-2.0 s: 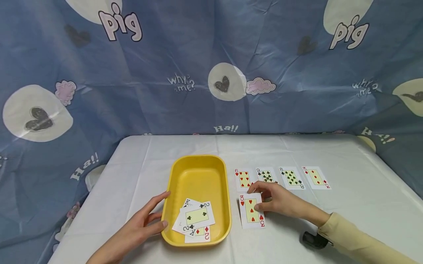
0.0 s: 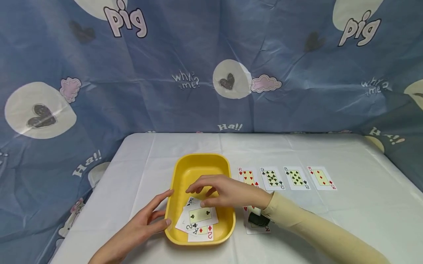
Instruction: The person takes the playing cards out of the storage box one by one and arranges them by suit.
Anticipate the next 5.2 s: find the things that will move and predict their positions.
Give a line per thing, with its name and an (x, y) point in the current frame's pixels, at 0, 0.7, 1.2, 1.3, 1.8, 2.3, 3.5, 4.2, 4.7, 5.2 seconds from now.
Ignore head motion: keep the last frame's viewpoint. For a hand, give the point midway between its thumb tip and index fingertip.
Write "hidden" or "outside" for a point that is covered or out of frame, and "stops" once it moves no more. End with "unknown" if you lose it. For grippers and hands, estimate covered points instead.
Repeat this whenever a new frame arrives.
two of clubs playing card: (200, 215) (200, 215) (196, 207) (196, 202) (193, 192) (193, 177) (231, 171) (266, 181) (282, 196) (286, 209)
right hand: (190, 199) (187, 214) (186, 205) (186, 199) (188, 179) (194, 164) (232, 160) (266, 169) (281, 185) (282, 198)

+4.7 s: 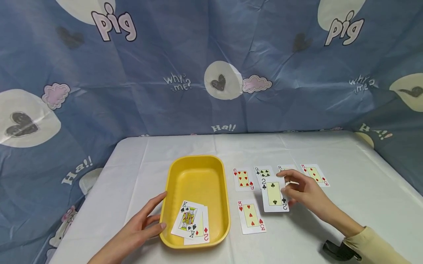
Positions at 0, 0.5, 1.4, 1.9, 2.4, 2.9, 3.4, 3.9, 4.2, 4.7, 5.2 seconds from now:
two of clubs playing card: (274, 194) (279, 206) (278, 210) stops
king of spades playing card: (188, 219) (188, 219) (188, 219) (188, 219) (188, 219) (188, 219) (188, 219) (186, 219) (188, 220) (190, 213) (191, 198)
right hand: (275, 183) (276, 196) (272, 191) (245, 182) (206, 189) (185, 195) (182, 206) (181, 218) (183, 218) (183, 205) (186, 190)

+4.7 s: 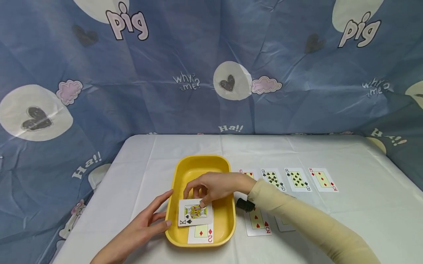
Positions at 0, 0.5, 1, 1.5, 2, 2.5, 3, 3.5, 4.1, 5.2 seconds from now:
king of spades playing card: (196, 212) (197, 197) (202, 187) (213, 178) (230, 173) (253, 175) (283, 180) (310, 197) (314, 210) (314, 209)
right hand: (189, 204) (192, 189) (203, 179) (215, 171) (231, 166) (254, 165) (282, 171) (307, 187) (308, 202) (277, 182)

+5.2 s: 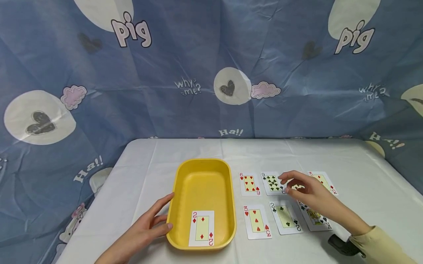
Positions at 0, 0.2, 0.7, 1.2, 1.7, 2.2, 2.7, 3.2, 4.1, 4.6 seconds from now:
right hand: (278, 185) (265, 184) (232, 189) (202, 204) (189, 209) (183, 226) (188, 234) (187, 224) (189, 223) (189, 229)

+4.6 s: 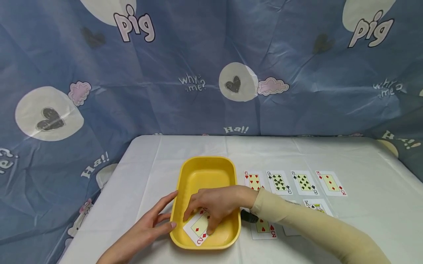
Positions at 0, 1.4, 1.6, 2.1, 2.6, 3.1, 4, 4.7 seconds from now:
two of diamonds playing card: (201, 226) (202, 227) (206, 224) (207, 216) (198, 203) (203, 194) (244, 181) (296, 180)
right hand: (192, 227) (198, 227) (195, 224) (195, 208) (193, 193) (201, 182) (243, 169) (294, 167)

